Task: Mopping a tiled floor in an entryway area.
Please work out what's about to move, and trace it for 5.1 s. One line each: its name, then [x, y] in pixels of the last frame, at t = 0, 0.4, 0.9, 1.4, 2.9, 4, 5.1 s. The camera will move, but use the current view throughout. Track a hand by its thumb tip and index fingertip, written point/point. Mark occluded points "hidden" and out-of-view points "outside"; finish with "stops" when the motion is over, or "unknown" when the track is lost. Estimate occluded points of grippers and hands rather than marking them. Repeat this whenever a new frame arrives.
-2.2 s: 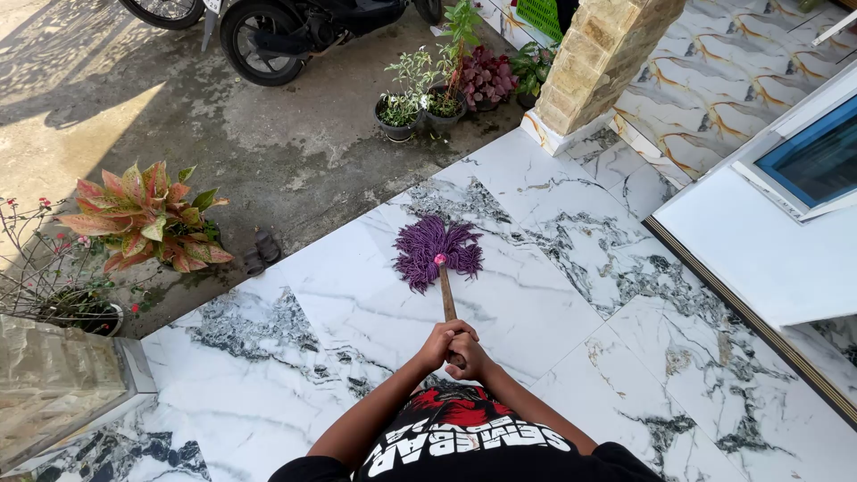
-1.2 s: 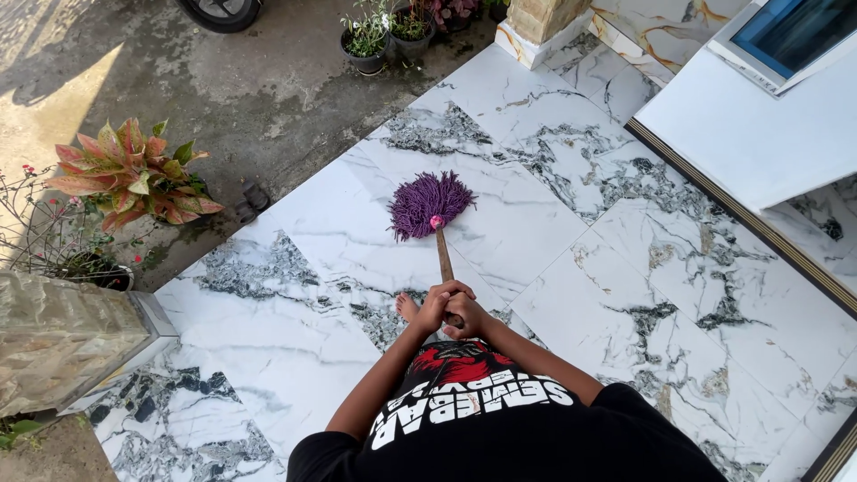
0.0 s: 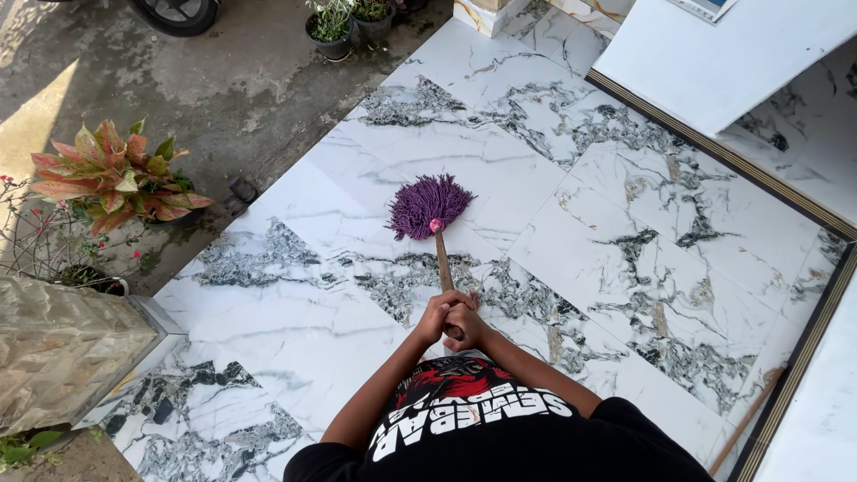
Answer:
purple string mop with wooden handle: [438, 230] [437, 274] [453, 322] [493, 419] outside outside outside
left hand: [447, 304]/[468, 302] [450, 356]/[472, 354] [470, 412]/[493, 406] outside outside outside outside
right hand: [443, 343]/[449, 329] [445, 391]/[448, 373] [462, 445]/[466, 422] outside outside outside outside

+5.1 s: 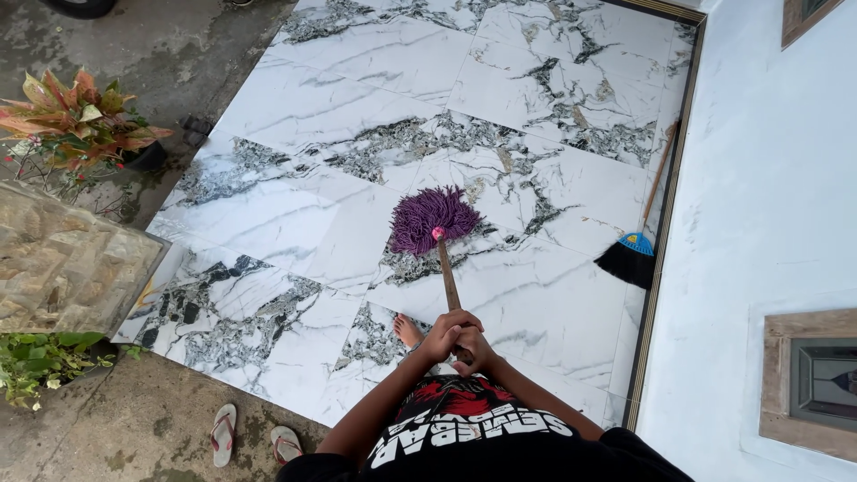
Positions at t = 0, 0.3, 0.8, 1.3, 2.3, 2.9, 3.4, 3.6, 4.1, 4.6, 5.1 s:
purple string mop with wooden handle: [441, 238] [431, 198] [421, 142] [420, 94] outside outside outside outside outside outside outside
left hand: [460, 324]/[479, 328] [447, 281]/[466, 289] [427, 208]/[445, 221] [424, 149]/[442, 165] [451, 25]/[464, 45] outside outside outside outside outside outside
right hand: [452, 364]/[451, 349] [440, 329]/[440, 313] [419, 258]/[425, 249] [418, 209]/[421, 199] [444, 96]/[444, 89] outside outside outside outside outside outside

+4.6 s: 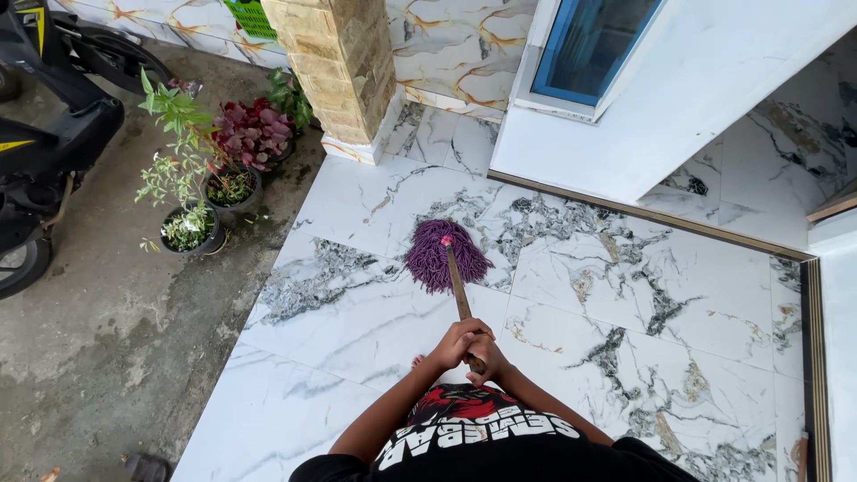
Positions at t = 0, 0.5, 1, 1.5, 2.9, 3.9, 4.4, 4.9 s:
purple string mop with wooden handle: [447, 248] [432, 164] [437, 79] [432, 23] outside [368, 68] [324, 114] [293, 173]
left hand: [473, 334]/[490, 335] [448, 236]/[466, 246] [458, 118]/[474, 132] [451, 65]/[466, 82] [406, 20]/[422, 42] [359, 108]/[376, 122] [305, 169]/[324, 181] [271, 233]/[295, 246]
right hand: [463, 374]/[467, 357] [443, 290]/[446, 278] [454, 170]/[456, 170] [448, 121]/[448, 120] [402, 77]/[410, 86] [346, 142]/[357, 149] [297, 202]/[314, 207] [275, 268]/[290, 265]

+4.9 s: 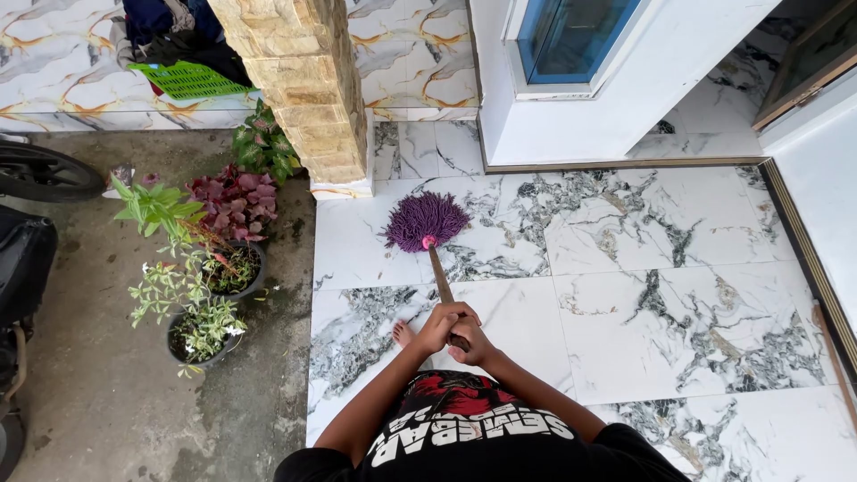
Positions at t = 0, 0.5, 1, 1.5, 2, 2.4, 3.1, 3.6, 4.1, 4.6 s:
purple string mop with wooden handle: [431, 246] [442, 326] [425, 410] outside outside outside outside outside outside outside
left hand: [456, 318]/[474, 321] [467, 409]/[487, 412] outside outside outside outside outside outside outside outside
right hand: [448, 350]/[451, 341] [457, 441]/[459, 425] outside outside outside outside outside outside outside outside

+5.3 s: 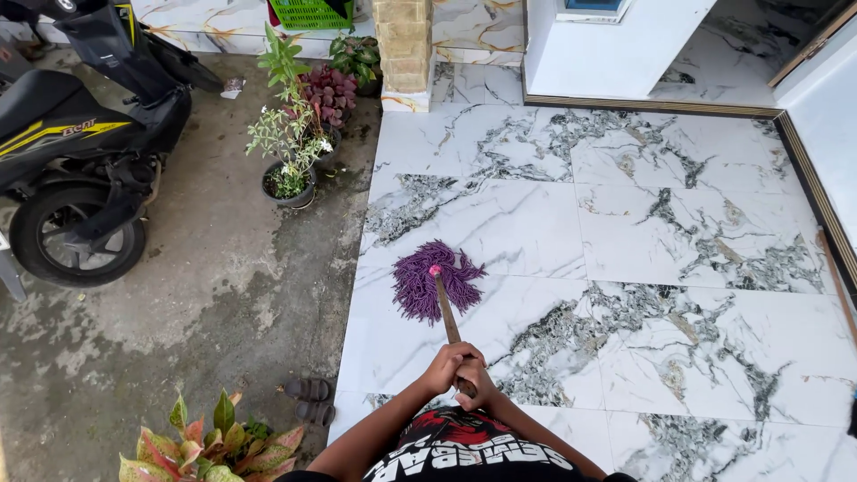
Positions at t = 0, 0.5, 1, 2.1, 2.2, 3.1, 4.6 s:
purple string mop with wooden handle: [437, 276] [426, 191] [424, 126] [392, 31] [393, 21] outside outside
left hand: [458, 352]/[481, 362] [452, 253]/[472, 268] [443, 169]/[460, 183] [395, 58]/[410, 75] [395, 46]/[410, 64] outside/[419, 4] outside/[416, 19]
right hand: [456, 398]/[459, 384] [453, 309]/[455, 300] [446, 231]/[446, 223] [395, 114]/[401, 115] [394, 103]/[400, 104] [403, 36]/[408, 39] [392, 38]/[402, 43]

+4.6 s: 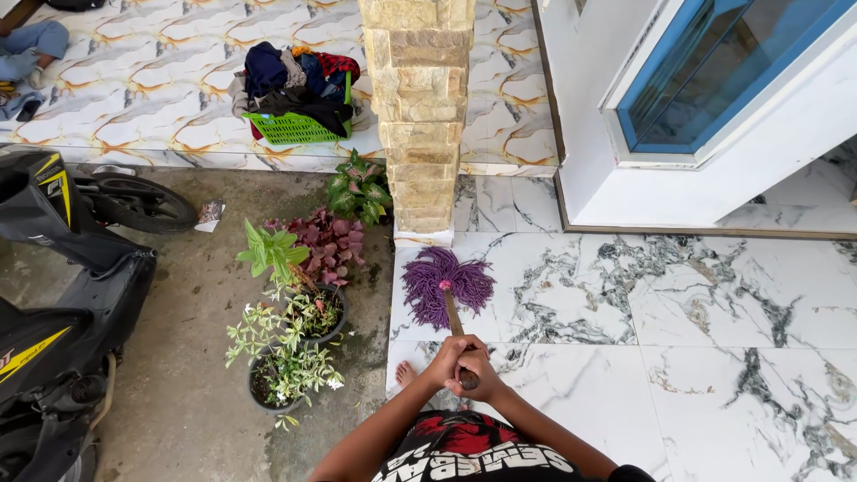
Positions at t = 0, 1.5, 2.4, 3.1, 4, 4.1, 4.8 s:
purple string mop with wooden handle: [446, 291] outside outside outside outside outside outside
left hand: [464, 338]/[485, 354] outside outside outside outside outside unknown
right hand: [448, 386]/[460, 378] outside outside outside outside outside unknown

